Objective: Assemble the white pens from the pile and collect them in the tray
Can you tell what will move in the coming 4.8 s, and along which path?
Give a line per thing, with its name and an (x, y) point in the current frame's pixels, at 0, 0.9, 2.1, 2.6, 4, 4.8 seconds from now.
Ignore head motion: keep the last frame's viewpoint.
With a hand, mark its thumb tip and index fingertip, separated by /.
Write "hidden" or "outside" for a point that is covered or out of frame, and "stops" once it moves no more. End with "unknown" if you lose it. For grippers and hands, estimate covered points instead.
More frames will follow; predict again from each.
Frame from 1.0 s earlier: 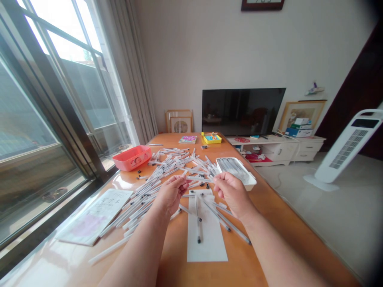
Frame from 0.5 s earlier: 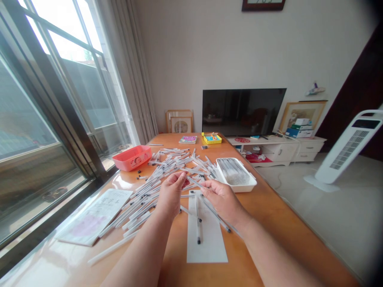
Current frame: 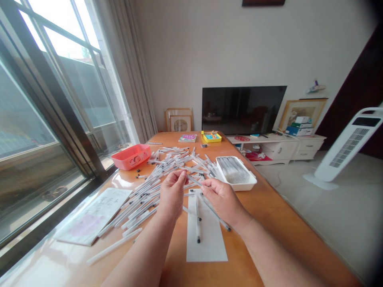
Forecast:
white pen: (193, 180) (193, 181) (201, 179) (227, 157) hidden hidden
left hand: (187, 173)/(187, 174) (189, 173)/(188, 175) (194, 178)/(191, 178) (196, 177)/(195, 181) (186, 172)/(185, 176) (176, 170)/(175, 171)
right hand: (203, 188)/(200, 190) (202, 187)/(200, 189) (206, 180)/(201, 179) (221, 167)/(221, 174) (247, 171)/(245, 171) (233, 168)/(233, 170)

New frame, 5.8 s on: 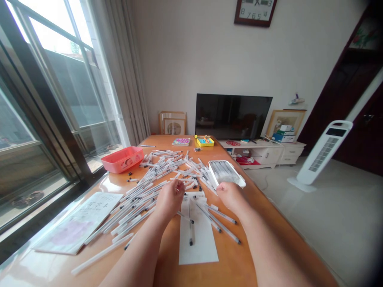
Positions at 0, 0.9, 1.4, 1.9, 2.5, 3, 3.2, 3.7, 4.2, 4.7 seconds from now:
white pen: (179, 183) (179, 186) (180, 186) (172, 181) (167, 179) (171, 180) (176, 183) (179, 186) (178, 186) (182, 185)
thin ink refill: hidden hidden hidden hidden hidden hidden hidden (190, 197) (194, 172) (202, 172)
left hand: (185, 187)/(184, 190) (186, 188)/(186, 190) (183, 178)/(184, 184) (176, 175)/(177, 180) (172, 175)/(174, 181) (175, 178)/(177, 183) (179, 180)/(182, 185) (179, 179)/(182, 181) (179, 178)/(182, 181) (189, 189)/(189, 188)
right hand: (220, 192)/(218, 196) (211, 198)/(212, 200) (206, 195)/(206, 197) (208, 197)/(209, 197) (203, 193)/(205, 191) (204, 193)/(206, 193) (205, 196)/(207, 198) (190, 200)/(189, 196) (206, 173)/(208, 173) (218, 163)/(219, 170)

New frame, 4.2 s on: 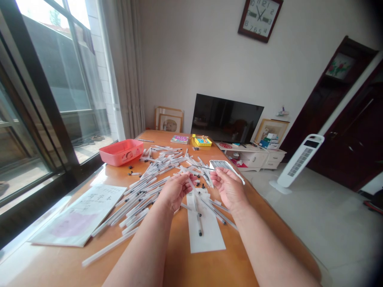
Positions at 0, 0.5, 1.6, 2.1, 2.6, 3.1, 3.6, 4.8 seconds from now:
white pen: (189, 180) (192, 180) (194, 186) (189, 180) (189, 182) (191, 184) (194, 184) (198, 184)
thin ink refill: (206, 168) (215, 168) (201, 181) hidden hidden hidden hidden hidden
left hand: (191, 173)/(192, 176) (199, 184)/(197, 184) (197, 192)/(200, 193) (192, 187)/(195, 184) (192, 187)/(195, 184) (196, 189)/(198, 189) (195, 190)/(198, 190) (197, 192)/(198, 194)
right hand: (218, 169)/(218, 170) (232, 161)/(229, 168) (204, 177)/(206, 192) (208, 186)/(206, 186) (203, 185)/(204, 186) (207, 181)/(207, 180) (211, 176)/(210, 178) (209, 180)/(207, 180)

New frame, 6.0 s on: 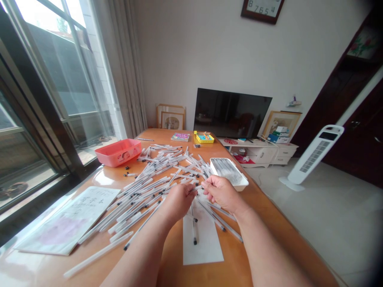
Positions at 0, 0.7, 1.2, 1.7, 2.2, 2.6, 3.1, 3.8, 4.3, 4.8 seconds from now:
left hand: (197, 192)/(193, 199) (196, 192)/(191, 199) (197, 191)/(193, 199) (198, 193)/(197, 199) (198, 192)/(193, 200) (199, 193)/(196, 201) (202, 190)/(202, 196) (204, 189)/(202, 195) (205, 188)/(202, 195) (202, 185)/(204, 194)
right hand: (203, 183)/(205, 189) (201, 183)/(203, 189) (205, 178)/(205, 188) (203, 181)/(210, 192) (203, 182)/(204, 190) (205, 181)/(209, 191) (209, 175)/(204, 181) (206, 177)/(207, 182) stops

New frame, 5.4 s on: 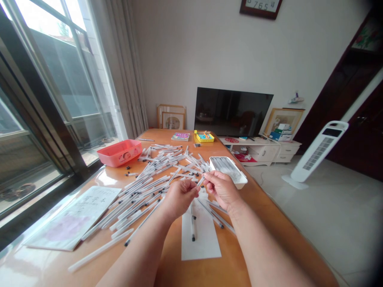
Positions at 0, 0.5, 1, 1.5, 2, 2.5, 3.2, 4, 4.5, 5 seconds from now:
white pen: (197, 186) (182, 175) (173, 178) (171, 178) (170, 176) (175, 178) (178, 177) (180, 175) (187, 178) (188, 177)
small pen tip: (203, 178) (184, 165) (170, 163) (164, 165) hidden hidden hidden hidden hidden hidden
clear pen cap: hidden hidden hidden (200, 189) (192, 186) (186, 186) (188, 182) (189, 181) (194, 179) (194, 180)
left hand: (201, 189)/(199, 195) (188, 175)/(187, 180) (177, 172)/(176, 175) (174, 173)/(172, 174) (168, 171)/(163, 174) (173, 170)/(168, 175) (179, 172)/(176, 177) (181, 170)/(179, 176) (178, 171)/(175, 175) (178, 172)/(176, 175)
right hand: (205, 174)/(207, 180) (209, 177)/(207, 177) (204, 189)/(204, 190) (203, 191)/(204, 193) (194, 189)/(194, 187) (189, 190)/(189, 189) (192, 185)/(190, 185) (193, 182)/(191, 181) (195, 184)/(194, 179) (195, 182)/(194, 183)

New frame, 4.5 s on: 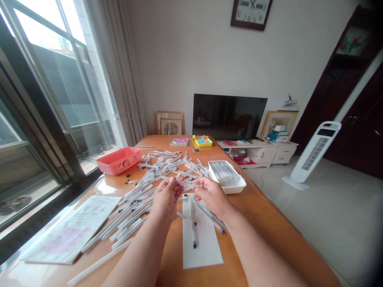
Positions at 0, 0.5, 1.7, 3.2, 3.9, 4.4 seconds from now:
white pen: (186, 183) (187, 183) (231, 176) hidden hidden hidden
left hand: (177, 177)/(175, 181) (177, 178)/(175, 181) (175, 179)/(173, 179) (174, 178)/(172, 179) (171, 178)/(170, 177) (168, 178)/(167, 177)
right hand: (195, 189)/(194, 184) (194, 187)/(193, 189) (223, 177)/(223, 177) (243, 173)/(240, 168) (232, 182)/(231, 184) (228, 182)/(227, 180)

